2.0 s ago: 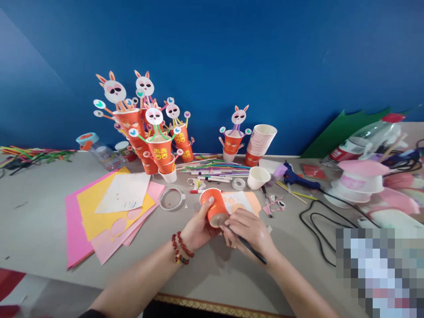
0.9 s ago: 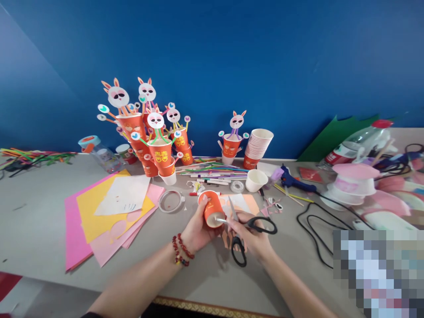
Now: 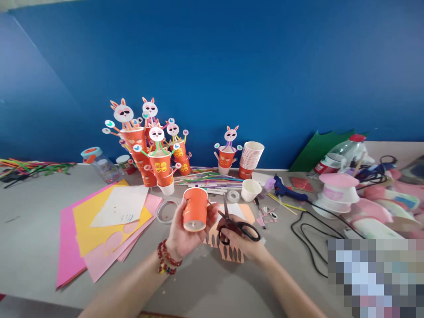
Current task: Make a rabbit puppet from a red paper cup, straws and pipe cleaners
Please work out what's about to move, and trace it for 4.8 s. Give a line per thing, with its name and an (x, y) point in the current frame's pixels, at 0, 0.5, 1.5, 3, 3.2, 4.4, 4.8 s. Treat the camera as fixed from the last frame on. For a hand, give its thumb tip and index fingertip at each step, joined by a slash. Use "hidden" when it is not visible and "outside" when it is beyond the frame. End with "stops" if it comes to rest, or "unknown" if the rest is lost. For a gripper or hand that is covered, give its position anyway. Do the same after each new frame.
red paper cup: (195, 209) (187, 205) (178, 230) (190, 203) stops
black-handled scissors: (231, 224) (221, 221) (211, 256) (217, 222) stops
left hand: (188, 199)/(208, 199) (182, 196)/(198, 196) (164, 209)/(202, 215) (184, 197)/(194, 198) stops
right hand: (222, 230)/(220, 227) (226, 232)/(224, 234) (223, 241)/(210, 271) (225, 228)/(226, 225) stops

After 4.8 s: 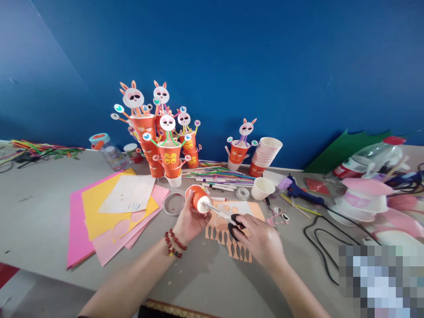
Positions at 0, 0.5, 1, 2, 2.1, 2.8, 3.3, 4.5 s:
red paper cup: (199, 200) (200, 199) (202, 202) (217, 216) (218, 219) (220, 236) (217, 255) (213, 253)
black-handled scissors: (228, 220) (229, 220) (231, 214) (256, 228) (256, 229) (271, 242) (273, 246) (268, 246)
left hand: (195, 190)/(204, 195) (194, 190)/(204, 196) (196, 191)/(206, 199) (229, 234)/(222, 198) (230, 239)/(224, 201) (231, 271)/(233, 217) (227, 295)/(239, 239) (220, 296)/(235, 240)
right hand: (237, 224)/(236, 224) (237, 226)/(236, 227) (242, 217)/(242, 217) (269, 233)/(271, 236) (271, 237)/(271, 236) (292, 239)/(295, 246) (290, 247)/(295, 250) (282, 244)/(289, 248)

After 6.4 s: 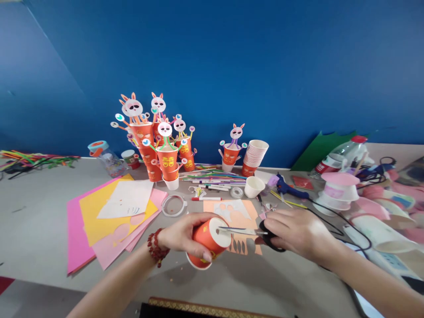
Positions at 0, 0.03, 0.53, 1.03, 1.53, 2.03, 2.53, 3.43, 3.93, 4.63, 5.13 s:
red paper cup: (209, 240) (209, 240) (189, 206) (206, 213) (223, 217) (221, 221) (220, 226) (217, 228) (207, 226) (203, 232) (199, 232)
black-handled scissors: (254, 231) (254, 231) (251, 225) (252, 228) (239, 210) (246, 205) (241, 208) (239, 214) (242, 211) (227, 229) (228, 232)
left hand: (211, 267)/(227, 229) (211, 266)/(226, 228) (185, 191)/(193, 195) (200, 202)/(206, 203) (210, 214)/(217, 207) (212, 222)/(219, 213) (216, 228)/(222, 213) (215, 222)/(222, 214) (205, 216)/(210, 202) (200, 218)/(216, 210) (193, 213)/(215, 211)

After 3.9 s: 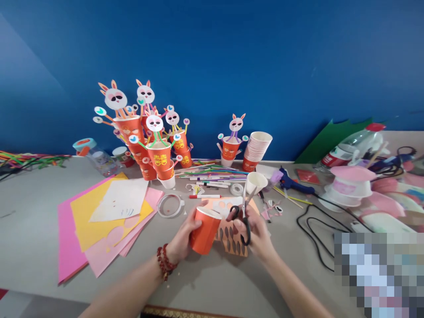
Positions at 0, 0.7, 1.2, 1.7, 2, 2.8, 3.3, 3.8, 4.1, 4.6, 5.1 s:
red paper cup: (205, 230) (200, 238) (196, 238) (192, 227) (203, 239) (210, 226) (211, 224) (212, 224) (210, 223) (210, 230) (210, 231)
black-handled scissors: (243, 214) (227, 233) (228, 238) (220, 224) (230, 230) (237, 227) stops
left hand: (203, 220)/(208, 202) (196, 223)/(214, 212) (189, 218)/(213, 213) (182, 206)/(203, 201) (195, 225)/(210, 208) (213, 244)/(205, 205) (213, 239)/(202, 201) (212, 236)/(208, 204) (212, 233)/(206, 204) (207, 230)/(211, 208) (207, 232)/(211, 208)
right hand: (231, 220)/(234, 218) (216, 239)/(221, 236) (232, 249)/(231, 237) (229, 232)/(226, 219) (223, 225)/(218, 218) (228, 224)/(220, 213) (225, 231)/(223, 211) (223, 230)/(223, 211) (224, 228)/(223, 211) (231, 227)/(224, 223) (230, 228)/(223, 227)

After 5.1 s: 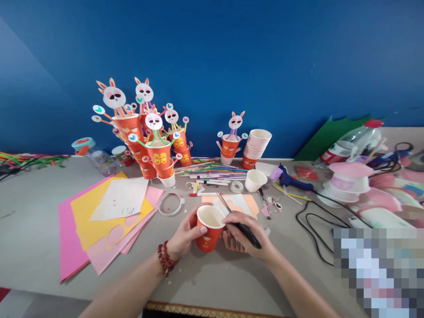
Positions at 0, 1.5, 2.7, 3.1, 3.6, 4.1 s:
red paper cup: (210, 228) (208, 222) (220, 223) stops
left hand: (207, 229)/(211, 206) (215, 243)/(201, 204) (203, 228)/(213, 225) stops
right hand: (230, 225)/(223, 224) (225, 237)/(223, 210) (231, 240)/(227, 211) (231, 237)/(228, 210) stops

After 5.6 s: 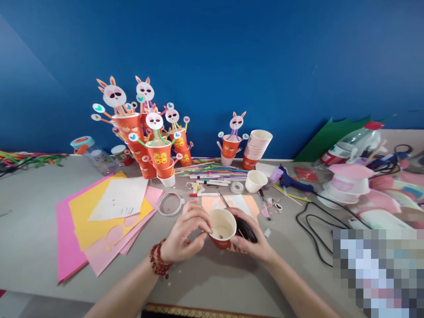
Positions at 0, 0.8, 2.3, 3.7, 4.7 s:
red paper cup: (222, 228) (217, 225) (210, 235) (215, 222) (213, 218)
black-handled scissors: (240, 223) (242, 228) (246, 231) (255, 244) (246, 242)
left hand: (204, 230)/(211, 235) (226, 246)/(214, 207) (202, 238)/(218, 222) (209, 219)/(212, 218) (210, 218)/(213, 222)
right hand: (231, 238)/(226, 214) (231, 240)/(226, 212) (232, 218)/(222, 209) (235, 226)/(229, 221) (227, 228)/(220, 226)

